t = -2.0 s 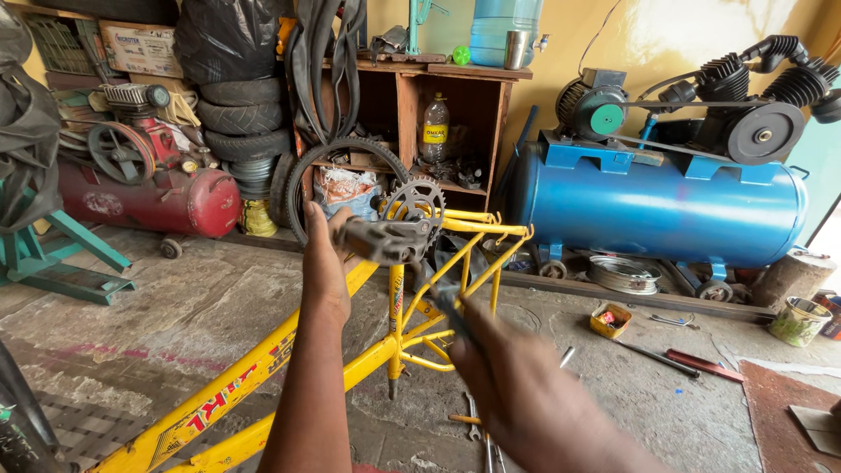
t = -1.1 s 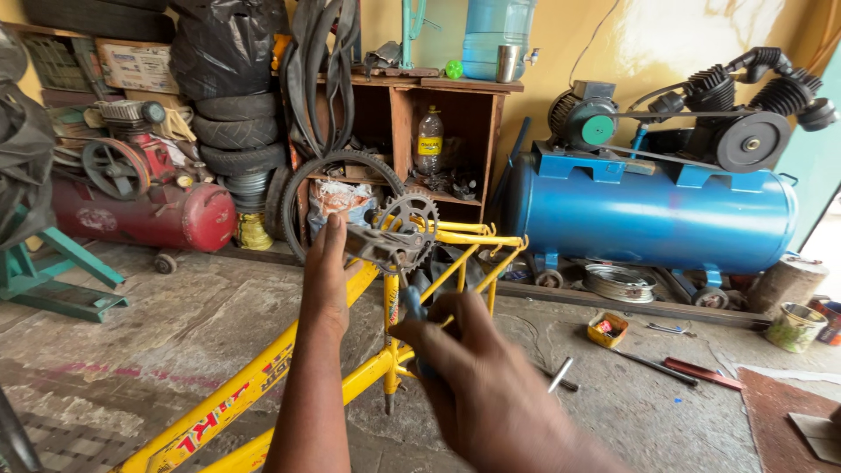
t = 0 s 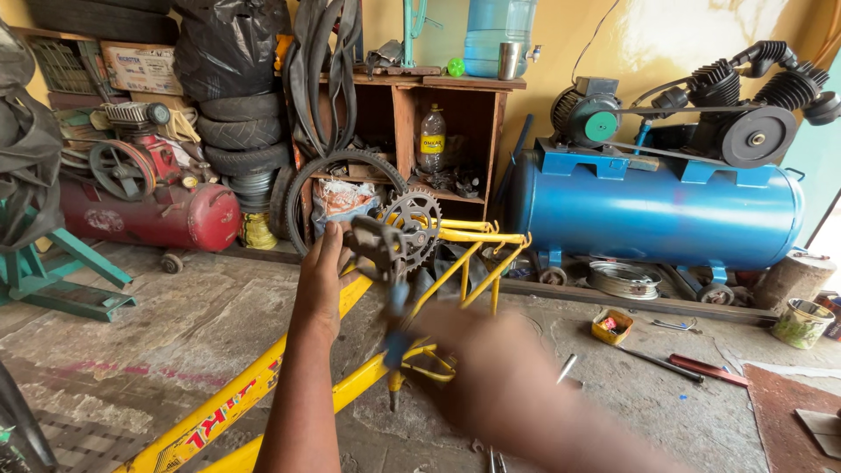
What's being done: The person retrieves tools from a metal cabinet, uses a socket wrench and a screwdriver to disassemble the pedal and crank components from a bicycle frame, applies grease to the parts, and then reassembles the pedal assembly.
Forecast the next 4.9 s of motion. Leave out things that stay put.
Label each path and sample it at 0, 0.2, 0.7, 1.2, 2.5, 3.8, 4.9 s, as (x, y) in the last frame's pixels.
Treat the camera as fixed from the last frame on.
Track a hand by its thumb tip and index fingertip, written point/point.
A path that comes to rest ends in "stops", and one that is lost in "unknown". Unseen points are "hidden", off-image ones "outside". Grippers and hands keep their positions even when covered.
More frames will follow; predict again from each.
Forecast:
blue-handled screwdriver: (397, 319) (405, 339) (529, 254) hidden hidden hidden hidden
left hand: (333, 225)/(348, 223) (334, 224)/(347, 222) (364, 251)/(349, 227) (378, 274)/(352, 228) stops
right hand: (418, 366)/(400, 338) (429, 413)/(393, 402) (546, 270)/(540, 257) (454, 355)/(461, 345) (400, 270)/(412, 268) (399, 274)/(412, 273) (406, 393)/(413, 375)

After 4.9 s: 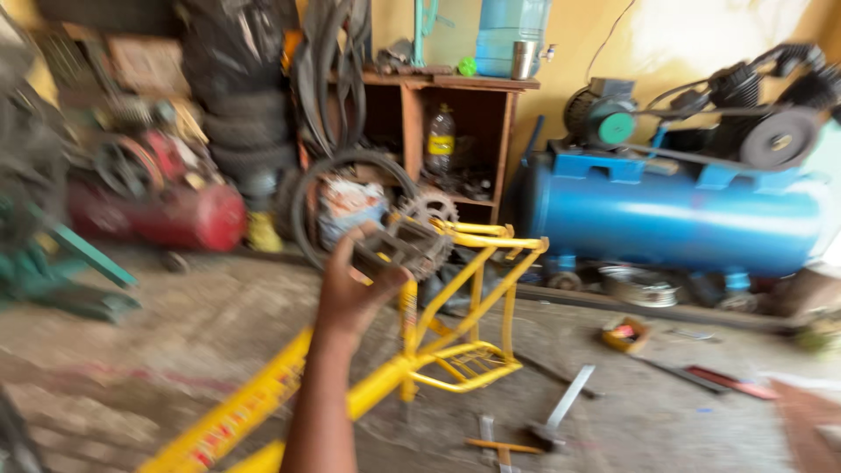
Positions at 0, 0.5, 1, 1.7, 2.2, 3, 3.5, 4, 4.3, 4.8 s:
black bicycle pedal: (402, 247) (389, 244) (390, 246) (391, 246) (392, 244) (387, 245) (390, 247) (389, 249) (411, 321) (467, 413)
left hand: (393, 271)/(375, 222) (396, 267)/(370, 221) (397, 270)/(371, 222) (398, 270)/(372, 223) (398, 271)/(372, 224) (397, 271)/(369, 223) (401, 270)/(371, 223) (396, 264)/(359, 230) (377, 316)/(367, 286) (479, 462)/(465, 393)
right hand: (426, 395)/(433, 377) (420, 273)/(431, 267) (421, 267)/(431, 259) (423, 266)/(436, 266) (421, 266)/(435, 269) (425, 265)/(424, 255) (423, 274)/(430, 267) (448, 275)/(439, 269) (449, 337)/(428, 330) (540, 408)/(526, 406)

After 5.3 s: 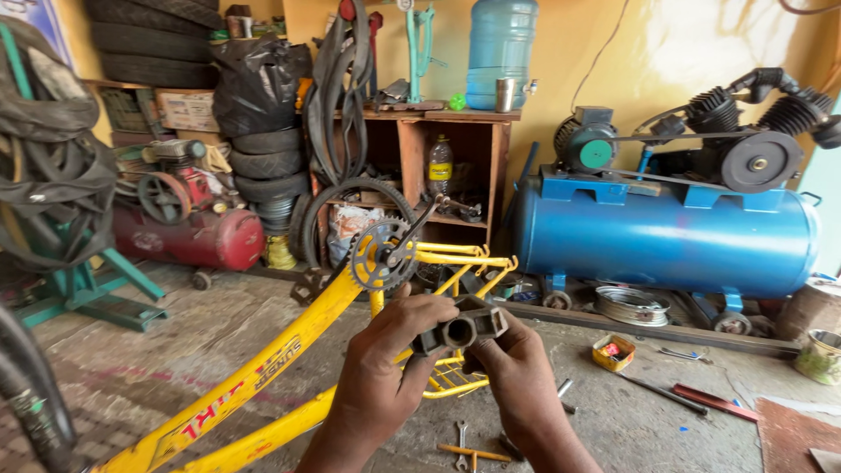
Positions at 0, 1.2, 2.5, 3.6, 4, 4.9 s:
black bicycle pedal: (457, 326) (420, 306) (464, 330) (462, 324) (465, 314) (469, 326)
left hand: (438, 347)/(451, 309) (419, 321)/(409, 295) (453, 348)/(467, 311) (469, 327)/(448, 322) (475, 331)/(465, 300) (475, 341)/(471, 309)
right hand: (464, 331)/(458, 325) (438, 192)/(446, 192) (491, 340)/(497, 326) (482, 342)/(485, 306) (491, 324)/(490, 317) (488, 322)/(484, 303)

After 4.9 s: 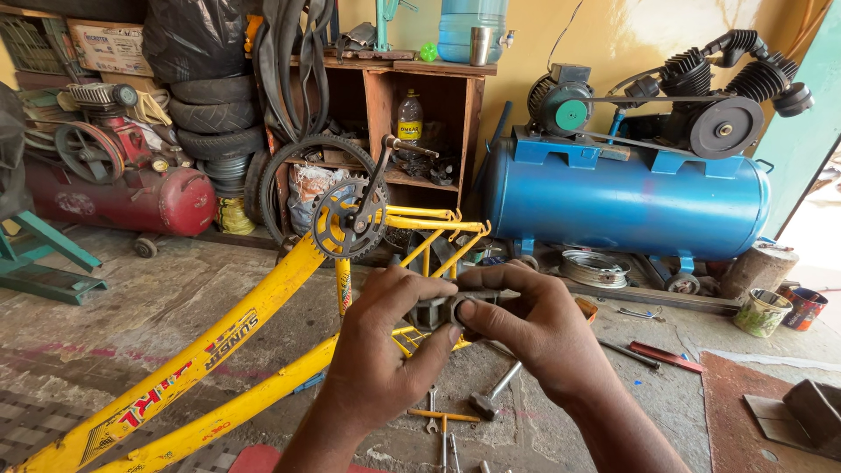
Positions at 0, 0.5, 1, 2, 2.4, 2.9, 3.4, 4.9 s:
black bicycle pedal: (444, 311) (419, 296) (119, 344) hidden hidden hidden hidden (211, 405)
left hand: (451, 330)/(447, 292) (426, 319)/(411, 273) (143, 371)/(113, 304) unknown
right hand: (468, 307)/(463, 282) (442, 302)/(435, 266) (184, 311)/(170, 261) outside outside outside outside outside/(320, 445)

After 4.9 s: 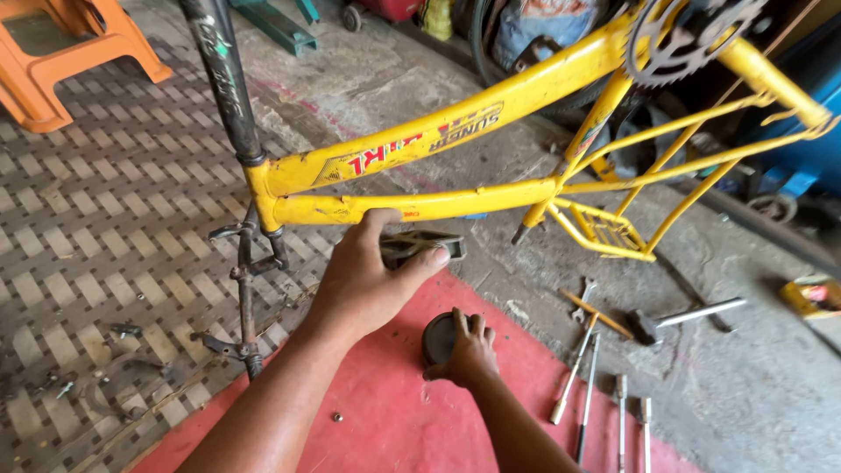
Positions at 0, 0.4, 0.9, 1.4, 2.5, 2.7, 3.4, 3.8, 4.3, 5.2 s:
black bicycle pedal: (420, 247) (436, 241) (435, 243) (439, 254) (712, 252) hidden (619, 235) (579, 239) hidden hidden
dark grease tub: (444, 344) (427, 335) stops
round grease tub lid: (443, 336) (497, 313) (518, 351) (546, 366) stops
left hand: (440, 257)/(397, 215) (455, 246)/(415, 213) (455, 253)/(415, 210) (460, 267)/(416, 216) (597, 237)/(542, 124) (664, 383)/(511, 110) unknown
right hand: (427, 380)/(459, 307) (470, 349)/(512, 292) (485, 374)/(528, 321) (455, 367)/(438, 346) unknown

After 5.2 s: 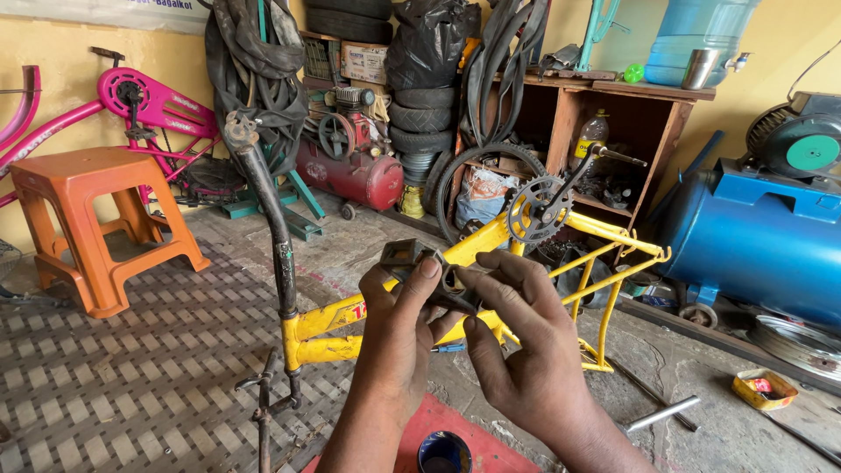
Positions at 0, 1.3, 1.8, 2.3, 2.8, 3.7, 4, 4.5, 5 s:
black bicycle pedal: (428, 276) (448, 279) (436, 275) (433, 277) (444, 280) (451, 280) (441, 290) (427, 290) (434, 294)
left hand: (426, 263)/(409, 257) (486, 330)/(435, 241) (481, 315)/(396, 228) (480, 316)/(402, 226) (481, 321)/(441, 256) (435, 276)/(411, 249) (422, 253)/(427, 260) (418, 256)/(413, 259) (430, 261)/(424, 258)
right hand: (475, 323)/(468, 271) (487, 311)/(506, 253) (483, 323)/(486, 322) (486, 336)/(460, 297) (506, 318)/(478, 281) (474, 312)/(494, 262) (469, 338)/(471, 270) (469, 352)/(455, 289) (486, 342)/(464, 299)

